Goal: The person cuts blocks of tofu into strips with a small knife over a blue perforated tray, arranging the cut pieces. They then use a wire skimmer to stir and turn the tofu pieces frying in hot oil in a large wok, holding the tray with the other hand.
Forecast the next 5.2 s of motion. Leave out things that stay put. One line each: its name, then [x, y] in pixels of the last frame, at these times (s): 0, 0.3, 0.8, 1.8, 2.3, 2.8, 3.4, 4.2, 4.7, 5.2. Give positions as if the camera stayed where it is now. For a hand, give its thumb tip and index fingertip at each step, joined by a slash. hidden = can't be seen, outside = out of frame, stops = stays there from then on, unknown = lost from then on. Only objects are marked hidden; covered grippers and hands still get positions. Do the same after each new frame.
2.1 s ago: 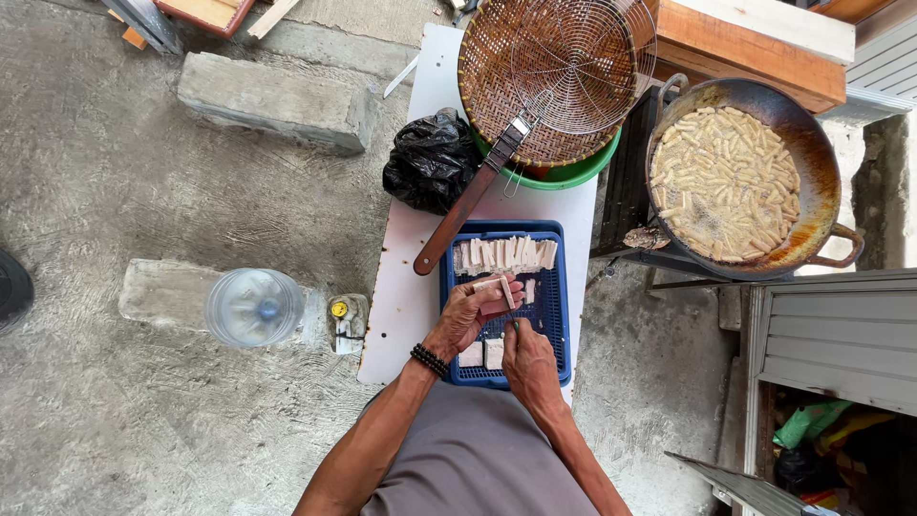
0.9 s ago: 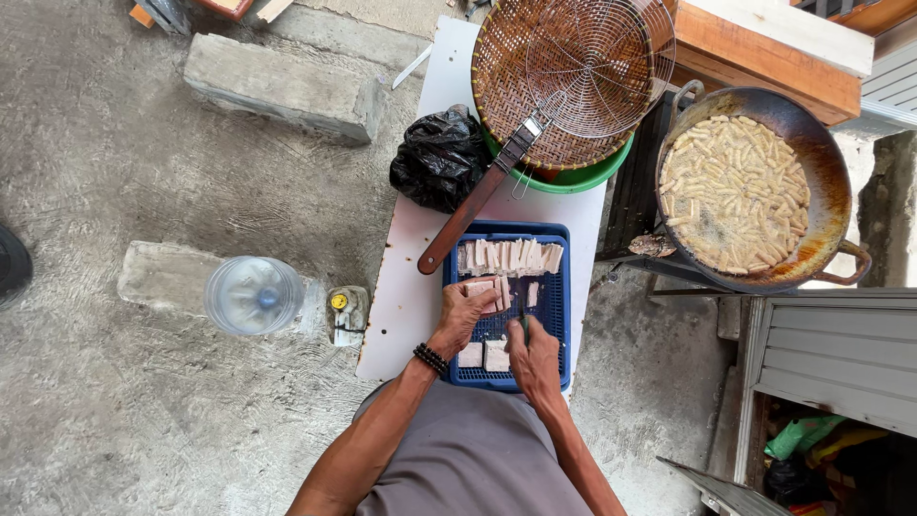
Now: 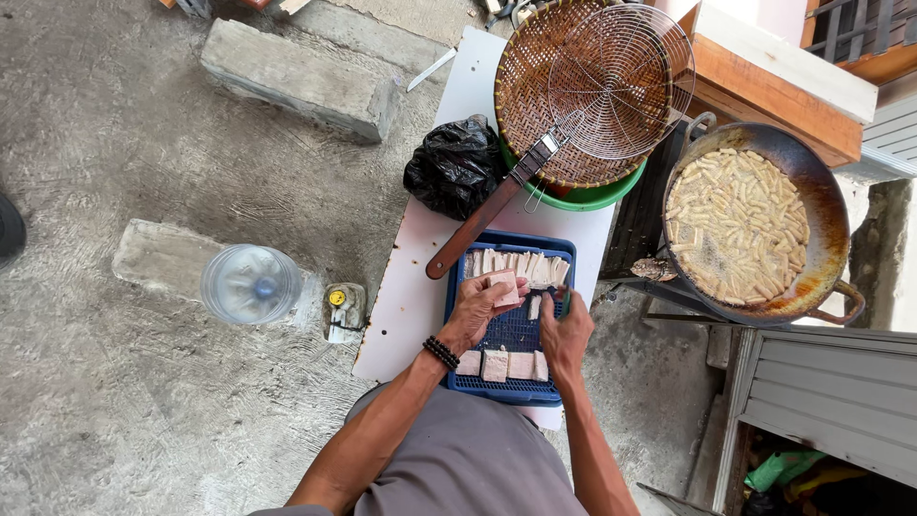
small green-handled knife: [566, 298] [518, 309] [517, 312] [556, 297] [570, 284] [515, 304] [525, 306] [551, 297] [564, 286] [517, 305]
tofu block: [503, 288] [501, 285] [501, 291] [522, 296] [505, 286] [504, 284] [498, 285] [522, 293] [508, 284] [512, 283]
left hand: [509, 283]/[516, 273] [509, 282]/[518, 272] [514, 291]/[522, 284] [535, 294]/[532, 280] [511, 280]/[516, 272] [509, 282]/[519, 273] [508, 286]/[510, 270] [531, 290]/[534, 279] [511, 280]/[513, 269] [512, 284]/[523, 276]
right hand: [546, 293]/[555, 289] [515, 322]/[514, 322] [512, 324]/[496, 334] [533, 294]/[533, 293] [547, 279]/[566, 269] [510, 320]/[512, 328] [520, 315]/[509, 320] [529, 294]/[532, 290] [542, 281]/[563, 265] [511, 320]/[510, 330]

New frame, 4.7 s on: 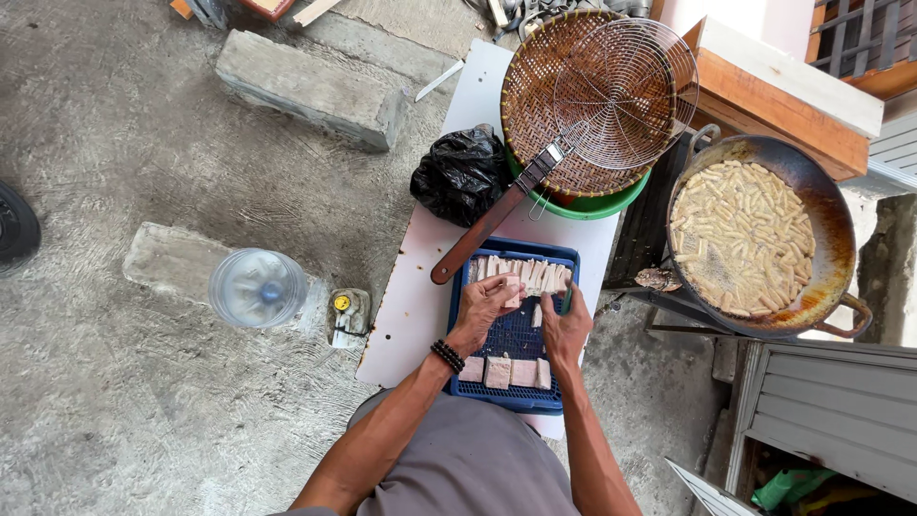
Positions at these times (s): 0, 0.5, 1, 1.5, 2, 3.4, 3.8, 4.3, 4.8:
small green-handled knife: [567, 294] [520, 312] [528, 312] [517, 313] [578, 296] [551, 303] [557, 274] [613, 354] [594, 377]
tofu block: [512, 291] [515, 290] [504, 292] [499, 291] [538, 295] [529, 300] [539, 269] hidden hidden
left hand: [514, 288]/[517, 276] [516, 291]/[526, 283] [514, 289]/[518, 279] [512, 295]/[517, 282] [542, 292]/[544, 283] [533, 294]/[538, 294] [507, 303]/[504, 298] [539, 380]/[536, 355] [524, 378]/[537, 361]
right hand: [545, 289]/[567, 274] [515, 327]/[513, 337] [524, 324]/[509, 331] [512, 326]/[497, 338] [553, 291]/[556, 296] [529, 299]/[538, 299] [535, 268]/[550, 267] [594, 350]/[602, 344] [577, 371]/[584, 367]

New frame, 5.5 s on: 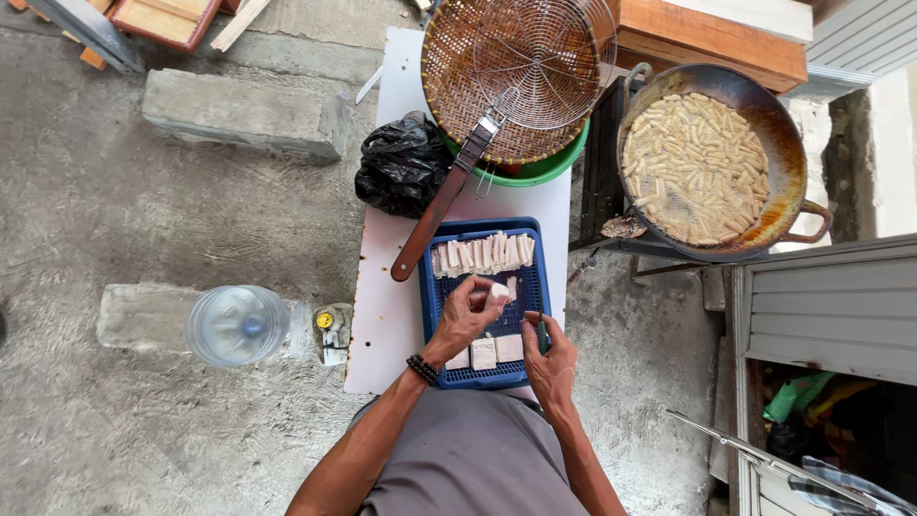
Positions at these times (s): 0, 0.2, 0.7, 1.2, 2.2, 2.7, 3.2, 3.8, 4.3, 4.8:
small green-handled knife: [542, 325] [510, 323] [489, 310] [486, 304] [486, 301] [511, 286] [505, 276] [488, 305] [473, 299] [475, 295]
tofu block: [499, 292] [480, 290] [470, 280] [470, 287] [454, 292] [456, 294] [467, 284] [452, 279] [456, 275] [440, 284]
left hand: [501, 305]/[496, 291] [484, 290]/[493, 280] [475, 288]/[481, 275] [477, 283]/[490, 274] [471, 290]/[471, 277] [473, 291]/[477, 281] [482, 288]/[481, 271] [457, 283]/[463, 264] [462, 285]/[470, 264] [457, 281]/[467, 270]
right hand: [526, 326]/[528, 318] [502, 321]/[498, 314] [486, 321]/[486, 320] [484, 318]/[480, 326] [486, 313]/[481, 327] [488, 296]/[492, 297] [483, 289]/[490, 290] [481, 307]/[478, 311] [473, 315]/[480, 321] [477, 310]/[465, 324]

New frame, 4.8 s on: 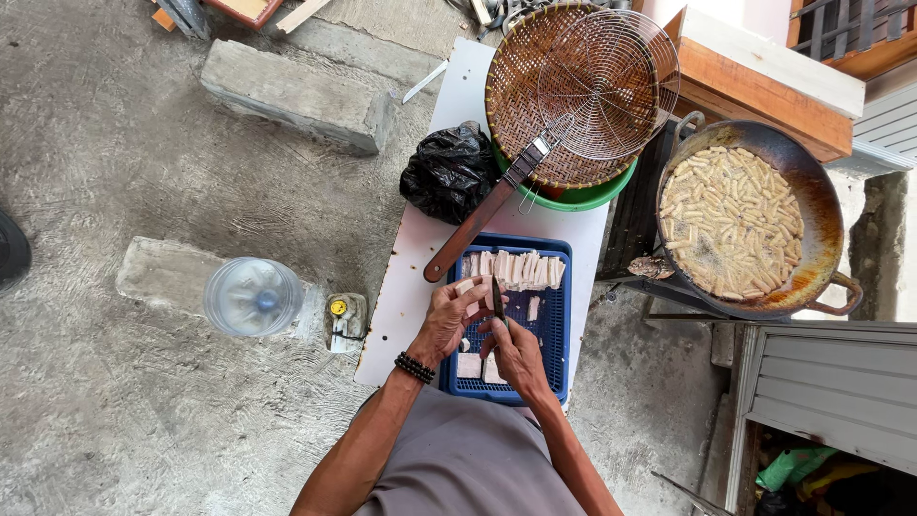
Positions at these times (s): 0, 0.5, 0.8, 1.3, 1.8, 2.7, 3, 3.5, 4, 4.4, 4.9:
small green-handled knife: [497, 305] [493, 307] [524, 285] [526, 293] [495, 306] [520, 265] [524, 284] [566, 357] [553, 361] [556, 350] [509, 338]
tofu block: [467, 288] [465, 291] [490, 285] [485, 281] [487, 289] [489, 267] hidden hidden hidden hidden hidden
tofu block: [493, 370] [493, 370] [493, 370] [493, 370] [493, 370] [493, 370] [493, 370] [493, 360] [496, 359] [510, 333] [483, 299]
left hand: [483, 288]/[494, 279] [483, 293]/[484, 279] [495, 293]/[500, 273] [490, 282]/[485, 265] [487, 291]/[496, 278] [482, 274]/[481, 257] [470, 303]/[468, 294] [492, 377]/[499, 350] [486, 359]/[492, 353] [496, 328]/[500, 320] [490, 301]/[490, 279]
right hand: [497, 320]/[482, 332] [487, 320]/[484, 332] [500, 286]/[507, 289] [514, 290]/[516, 291] [488, 320]/[481, 331] [493, 267]/[508, 274] [499, 278]/[514, 275] [548, 351]/[556, 351] [537, 350]/[543, 349] [538, 342]/[543, 339] [502, 342]/[499, 338]

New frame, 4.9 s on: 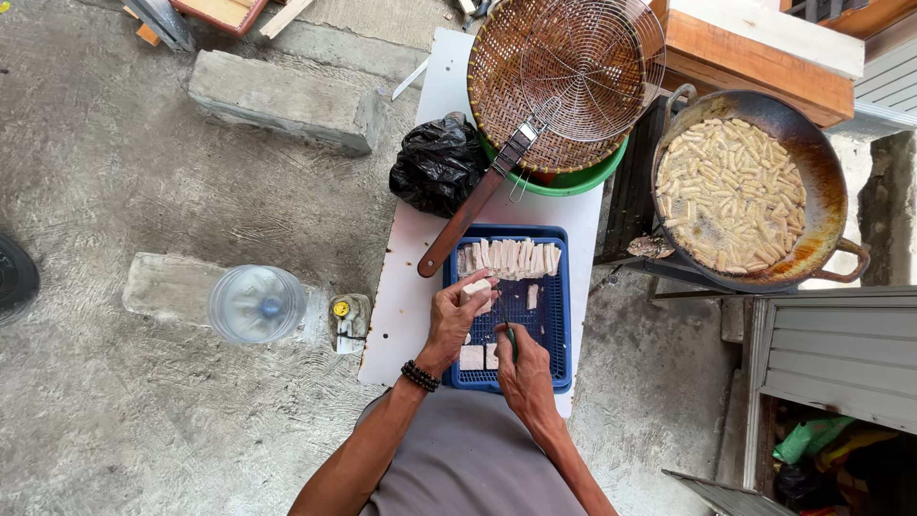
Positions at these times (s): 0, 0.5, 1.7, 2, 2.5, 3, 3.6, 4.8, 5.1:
small green-handled knife: [509, 330] [499, 320] [524, 292] [524, 260] [502, 309] [491, 299] [495, 299] [508, 294] [492, 294]
tofu block: [477, 292] [479, 292] [483, 296] [477, 275] [469, 279] [474, 281] [468, 287] [474, 271] [477, 272]
left hand: [488, 294]/[487, 271] [488, 295]/[501, 280] [497, 296]/[499, 285] [486, 272]/[478, 263] [475, 278]/[482, 262] [485, 282]/[494, 267] [483, 283]/[483, 266] [478, 269]/[483, 255] [482, 271]/[491, 259]
right hand: [502, 333]/[498, 330] [494, 336]/[498, 339] [511, 297]/[511, 294] [499, 268]/[510, 264] [495, 311]/[494, 312] [490, 315]/[494, 323] [492, 313]/[489, 321] [502, 299]/[500, 301] [489, 309]/[494, 320]

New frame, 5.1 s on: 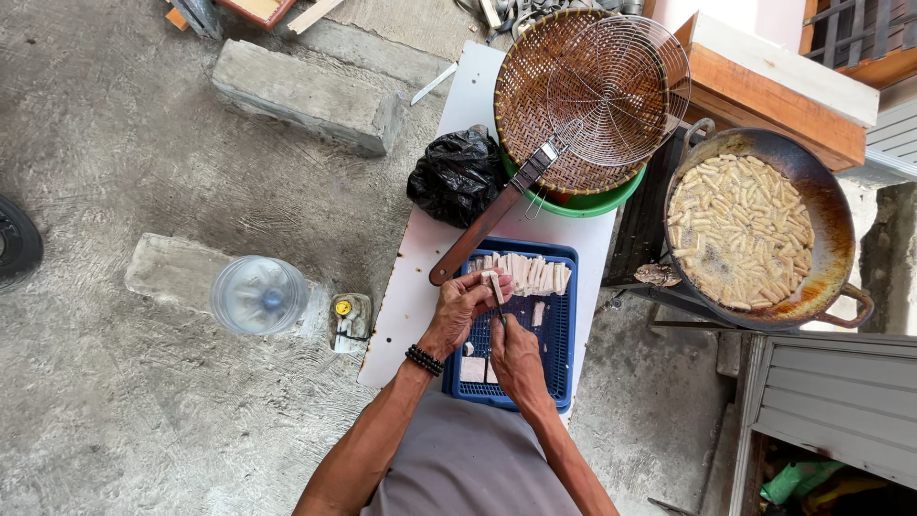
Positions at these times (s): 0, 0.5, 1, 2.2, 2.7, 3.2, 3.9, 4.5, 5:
small green-handled knife: [499, 305] [512, 305] [510, 308] [511, 312] [557, 303] [571, 278] [577, 345] [519, 335] [518, 331]
tofu block: [489, 282] [478, 287] [480, 289] [503, 292] [540, 296] [557, 274] hidden hidden hidden
tofu block: [525, 372] [525, 372] [525, 372] [525, 372] [525, 372] [525, 372] [531, 368] [506, 310] [508, 314]
left hand: [492, 282]/[501, 271] [496, 284]/[498, 271] [500, 291]/[500, 279] [507, 295]/[515, 285] [541, 294]/[546, 292] [522, 351]/[518, 340] [527, 376]/[524, 367] [507, 305]/[517, 291] [513, 312]/[525, 302]
right hand: [495, 320]/[498, 331] [509, 316]/[499, 325] [504, 322]/[496, 335] [504, 322]/[505, 333] [535, 300]/[541, 302] [547, 275]/[565, 271] [559, 344]/[565, 339] [515, 344]/[515, 342] [512, 340]/[516, 349]

